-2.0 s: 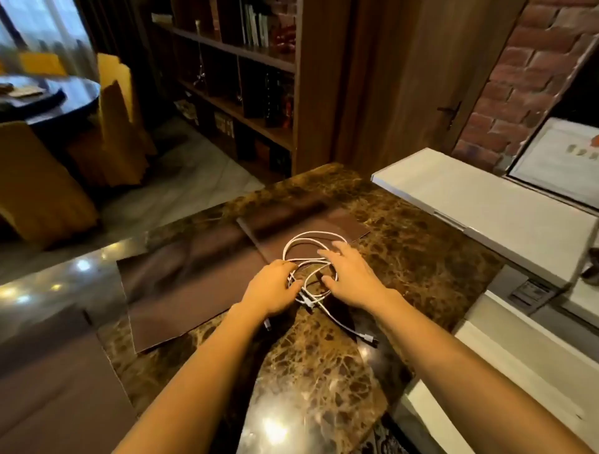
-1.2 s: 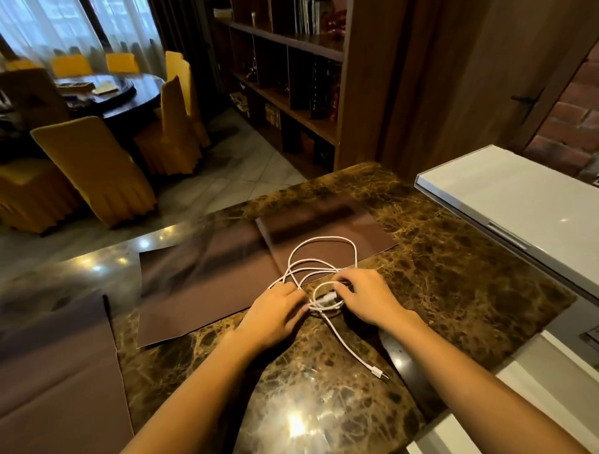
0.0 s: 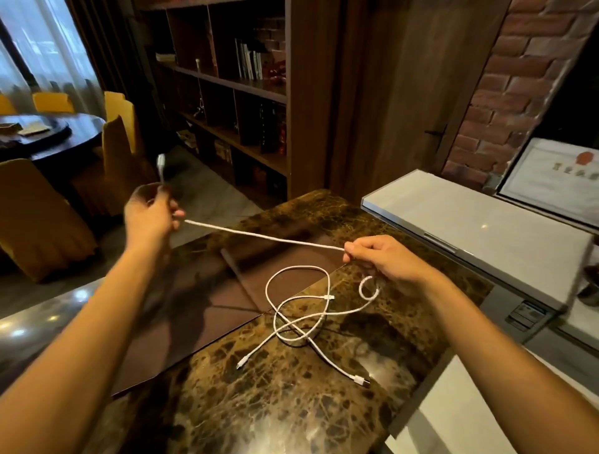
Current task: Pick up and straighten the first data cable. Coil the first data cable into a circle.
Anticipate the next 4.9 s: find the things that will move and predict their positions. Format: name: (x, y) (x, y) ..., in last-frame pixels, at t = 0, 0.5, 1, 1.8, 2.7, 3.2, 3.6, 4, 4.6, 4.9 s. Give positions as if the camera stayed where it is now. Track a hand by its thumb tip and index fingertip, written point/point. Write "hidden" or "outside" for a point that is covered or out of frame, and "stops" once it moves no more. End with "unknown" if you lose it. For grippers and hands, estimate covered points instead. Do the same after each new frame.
white data cable: (367, 281) (303, 260) (298, 249) (299, 231) (310, 258) (298, 255) (287, 294) (305, 320) (363, 265) (363, 268)
left hand: (162, 188)/(168, 188) (273, 225)/(256, 208) (263, 238)/(277, 229) (307, 203)/(314, 201) (316, 219)/(317, 200) (328, 210)/(332, 216) (353, 210)/(354, 214) (347, 224)/(354, 239) (369, 271)/(358, 294) (367, 272)/(350, 287)
right hand: (345, 245)/(342, 263) (304, 245)/(295, 250) (322, 204)/(310, 207) (308, 211)/(298, 210) (342, 206)/(327, 210) (409, 182)/(393, 179) (355, 223)/(351, 256) (358, 210)/(350, 230) (377, 188)/(350, 200) (372, 196)/(350, 213)

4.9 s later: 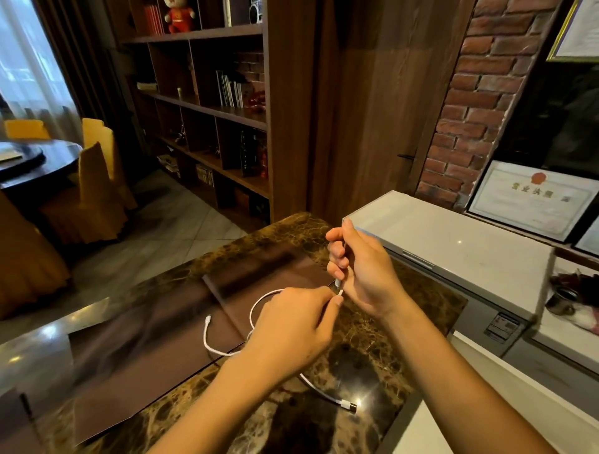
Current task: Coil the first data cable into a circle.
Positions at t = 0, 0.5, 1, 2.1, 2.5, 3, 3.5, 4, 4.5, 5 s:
white data cable: (339, 291) (321, 303) (303, 303) (303, 295) (319, 266) (314, 268) (302, 296) (276, 317) (295, 293) (314, 264)
left hand: (343, 295)/(328, 310) (338, 266)/(317, 288) (326, 236)/(291, 272) (297, 261)/(311, 272) (321, 289)/(328, 310) (323, 270)/(311, 282) (328, 224)/(285, 260) (320, 197)/(284, 241) (296, 209)/(282, 254) (311, 272)/(319, 312)
right hand: (344, 223)/(325, 239) (315, 268)/(297, 285) (298, 273)/(276, 311) (301, 221)/(292, 246) (319, 210)/(305, 233) (308, 234)/(290, 264) (292, 267)/(289, 295) (257, 279)/(255, 327) (284, 260)/(283, 296) (321, 201)/(306, 223)

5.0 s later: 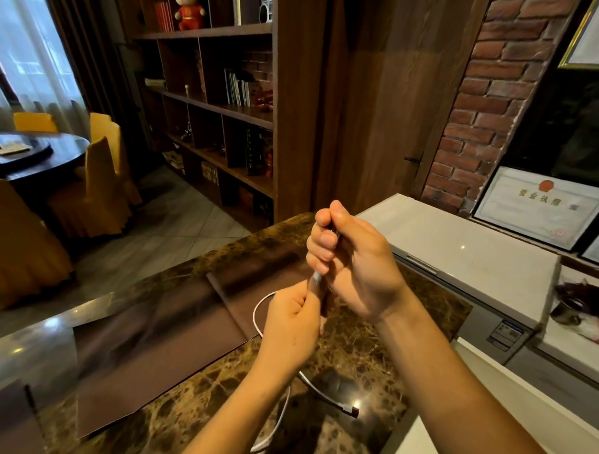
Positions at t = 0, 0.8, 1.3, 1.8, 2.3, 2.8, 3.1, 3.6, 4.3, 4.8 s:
white data cable: (323, 267) (328, 273) (301, 309) (296, 305) (337, 263) (342, 251) (339, 265) (328, 306) (314, 315) (332, 292)
left hand: (319, 274)/(326, 315) (343, 282)/(318, 319) (329, 218)/(288, 254) (321, 219)/(294, 253) (310, 262)/(314, 293) (341, 297)/(326, 331) (350, 306)/(334, 332) (348, 269)/(319, 299) (339, 224)/(312, 267) (318, 260)/(332, 291)
right hand: (332, 203)/(317, 225) (319, 240)/(300, 272) (294, 272)/(274, 319) (276, 292)/(270, 327) (334, 226)/(312, 265) (344, 207)/(322, 227) (334, 222)/(315, 247) (319, 253)/(320, 291) (303, 279)/(308, 339) (347, 253)/(366, 309)

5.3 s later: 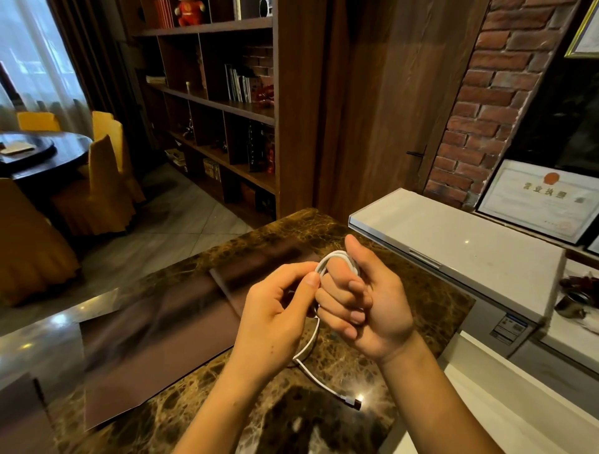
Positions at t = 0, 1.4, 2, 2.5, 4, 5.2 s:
white data cable: (332, 276) (327, 310) (325, 309) (321, 312) (286, 316) (299, 324)
left hand: (311, 275)/(327, 262) (307, 325)/(317, 301) (334, 343)/(321, 290) (305, 323)/(299, 299) (264, 283)/(284, 293) (285, 291)/(300, 293)
right hand: (339, 238)/(354, 290) (345, 271)/(341, 306) (340, 272)/(321, 297) (337, 274)/(333, 306) (291, 327)/(284, 325) (298, 310)/(298, 323)

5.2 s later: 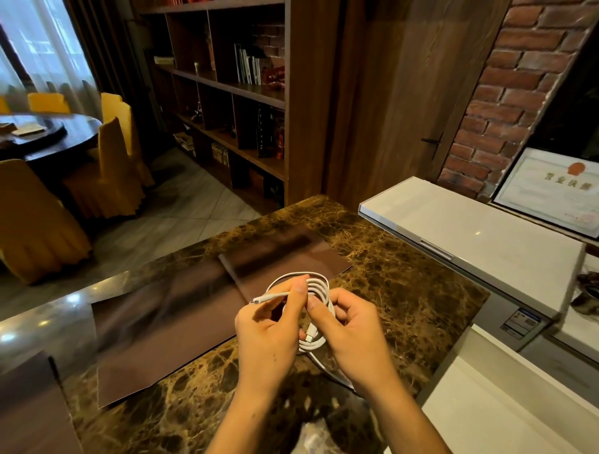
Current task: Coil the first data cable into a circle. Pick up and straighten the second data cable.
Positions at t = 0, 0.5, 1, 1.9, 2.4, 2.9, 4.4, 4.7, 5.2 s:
white data cable: (312, 314) (303, 309) (292, 318) (267, 339) (210, 370) (191, 386) (210, 377) stops
white data cable: (311, 356) (311, 356) (311, 356) (311, 356) (311, 356) (311, 356) (311, 322) (348, 323) (457, 267)
left hand: (298, 280)/(314, 282) (282, 271)/(297, 275) (266, 280)/(285, 293) (255, 338)/(260, 325) (204, 377)/(200, 364) (185, 390)/(179, 378) (306, 354)/(307, 339) (324, 356)/(321, 355) (316, 243)/(319, 248)
right hand: (311, 299)/(310, 313) (322, 296)/(311, 280) (332, 286)/(331, 271) (282, 319)/(295, 293) (232, 356)/(229, 340) (213, 367)/(208, 361) (317, 351)/(312, 356) (330, 354)/(327, 354) (426, 278)/(425, 297)

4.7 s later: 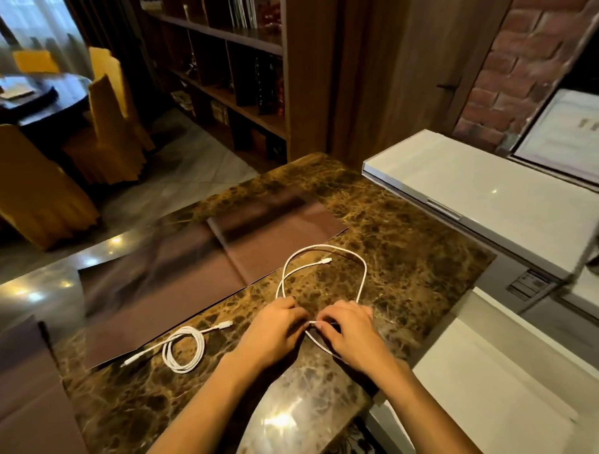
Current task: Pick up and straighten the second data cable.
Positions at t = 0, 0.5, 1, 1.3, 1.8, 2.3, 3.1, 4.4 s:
white data cable: (321, 292) (400, 235) (461, 197) (443, 203) (430, 201) (349, 232) (390, 248) (403, 249)
left hand: (310, 321)/(308, 319) (299, 204)/(303, 209) (388, 209)/(388, 178) (409, 210)/(411, 198) (388, 218)/(406, 184) (332, 205)/(349, 185) (404, 201)/(412, 184) (437, 198)/(440, 196)
right hand: (317, 319)/(315, 318) (420, 240)/(418, 261) (461, 206)/(453, 222) (444, 206)/(435, 222) (445, 220)/(431, 232) (416, 231)/(399, 238) (437, 223)/(419, 236) (440, 225)/(427, 231)

